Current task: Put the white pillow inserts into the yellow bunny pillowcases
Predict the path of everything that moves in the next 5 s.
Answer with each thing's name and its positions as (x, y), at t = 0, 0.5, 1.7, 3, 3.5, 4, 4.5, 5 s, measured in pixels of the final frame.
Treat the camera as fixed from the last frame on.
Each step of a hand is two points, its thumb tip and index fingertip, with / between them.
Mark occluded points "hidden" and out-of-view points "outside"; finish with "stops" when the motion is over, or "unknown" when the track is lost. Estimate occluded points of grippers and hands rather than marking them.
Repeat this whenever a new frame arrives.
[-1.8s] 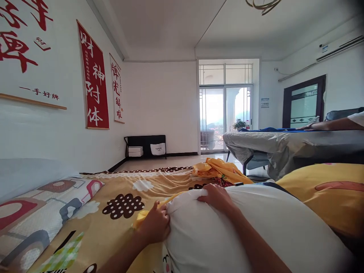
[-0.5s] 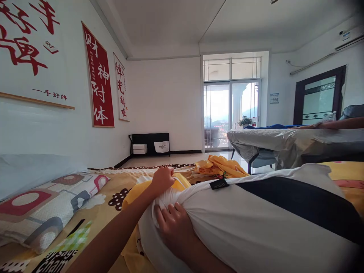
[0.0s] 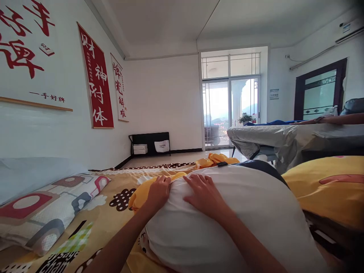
white pillow insert: (227, 216) (246, 218) (233, 218) (225, 214) (225, 222) (225, 232) (221, 241) (245, 209)
yellow bunny pillowcase: (142, 197) (144, 195) (144, 213) hidden (146, 211) (138, 241) (142, 248) (136, 209)
left hand: (170, 182)/(170, 183) (181, 172)/(181, 177) (167, 218)/(166, 223) unknown
right hand: (186, 194)/(186, 176) (192, 204)/(186, 194) (187, 235)/(179, 214) (166, 206)/(166, 209) unknown

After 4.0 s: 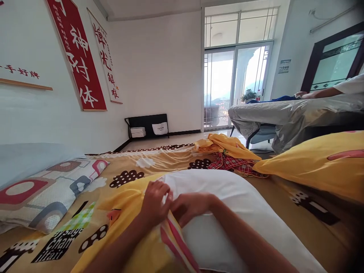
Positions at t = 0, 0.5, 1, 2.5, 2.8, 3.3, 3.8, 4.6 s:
white pillow insert: (227, 212) (220, 217) (257, 194) (219, 180) (214, 180) (219, 179) (203, 193) (204, 180)
yellow bunny pillowcase: (136, 224) (142, 226) (130, 196) (136, 178) (135, 176) (124, 179) (127, 203) (134, 205)
left hand: (170, 192)/(169, 194) (152, 186)/(152, 183) (185, 144)/(182, 148) (191, 167)/(192, 166) (169, 169)/(170, 165) (158, 168)/(162, 172) (153, 175)/(154, 174) (196, 218)/(194, 213)
right hand: (177, 205)/(174, 205) (186, 180)/(192, 180) (188, 166)/(184, 171) (186, 168)/(185, 170) (187, 169)/(188, 164) (180, 162)/(176, 152) (184, 166)/(181, 158) (181, 187)/(176, 186)

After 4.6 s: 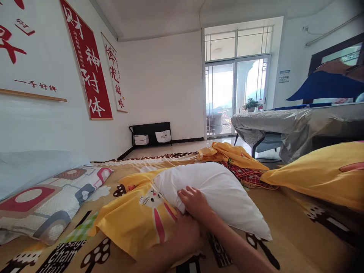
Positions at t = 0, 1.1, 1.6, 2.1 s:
white pillow insert: (210, 191) (225, 202) (185, 141) (175, 160)
yellow bunny pillowcase: (139, 216) (158, 217) (188, 196) (177, 189)
left hand: (203, 232)/(201, 226) (144, 203)/(147, 206) (189, 216)/(186, 208) (175, 208)/(178, 208)
right hand: (186, 197)/(181, 196) (203, 209)/(195, 211) (206, 151)/(199, 144) (194, 211)/(187, 200)

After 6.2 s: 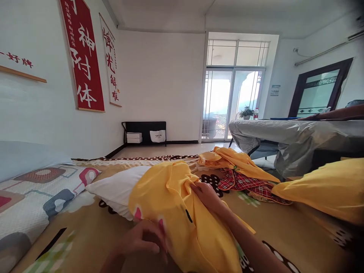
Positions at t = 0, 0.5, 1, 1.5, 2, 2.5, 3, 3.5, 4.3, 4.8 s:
white pillow insert: (121, 190) (114, 194) (118, 186) (110, 190) (113, 194) (110, 195) (124, 181) (129, 182) (125, 178) (126, 178)
yellow bunny pillowcase: (182, 216) (182, 220) (178, 219) (176, 220) (177, 224) (180, 226) (177, 232) (164, 255) (167, 238) (161, 244)
left hand: (162, 252)/(166, 254) (164, 227)/(169, 231) (121, 199)/(122, 200) (128, 201)/(128, 206) (150, 217)/(153, 203) (161, 216)/(159, 219) (145, 182)/(142, 190) (132, 206)/(124, 215) (139, 194)/(136, 202) (143, 203)/(142, 205)
right hand: (191, 183)/(197, 194) (207, 186)/(209, 194) unknown

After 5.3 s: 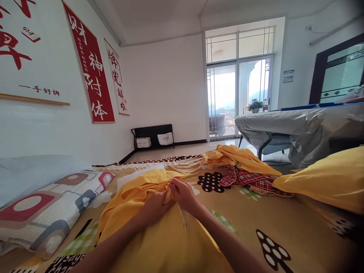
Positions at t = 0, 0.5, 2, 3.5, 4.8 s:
white pillow insert: (134, 176) (134, 177) hidden (124, 179) (118, 182)
yellow bunny pillowcase: (162, 226) (162, 222) (157, 214) (156, 217) (152, 223)
left hand: (174, 199)/(171, 200) (159, 180)/(154, 188) (133, 165)/(134, 165) (126, 187)/(127, 195) (112, 246)/(101, 259)

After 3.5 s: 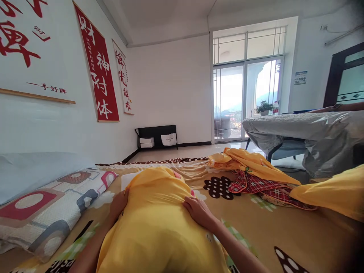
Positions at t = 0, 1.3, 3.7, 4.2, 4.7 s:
white pillow insert: (127, 180) (121, 184) hidden hidden hidden
yellow bunny pillowcase: (160, 224) (158, 233) (159, 243) (160, 247) (156, 249)
left hand: (129, 189)/(129, 197) (113, 260)/outside unknown
right hand: (185, 202)/(187, 208) outside/(135, 267) outside outside outside

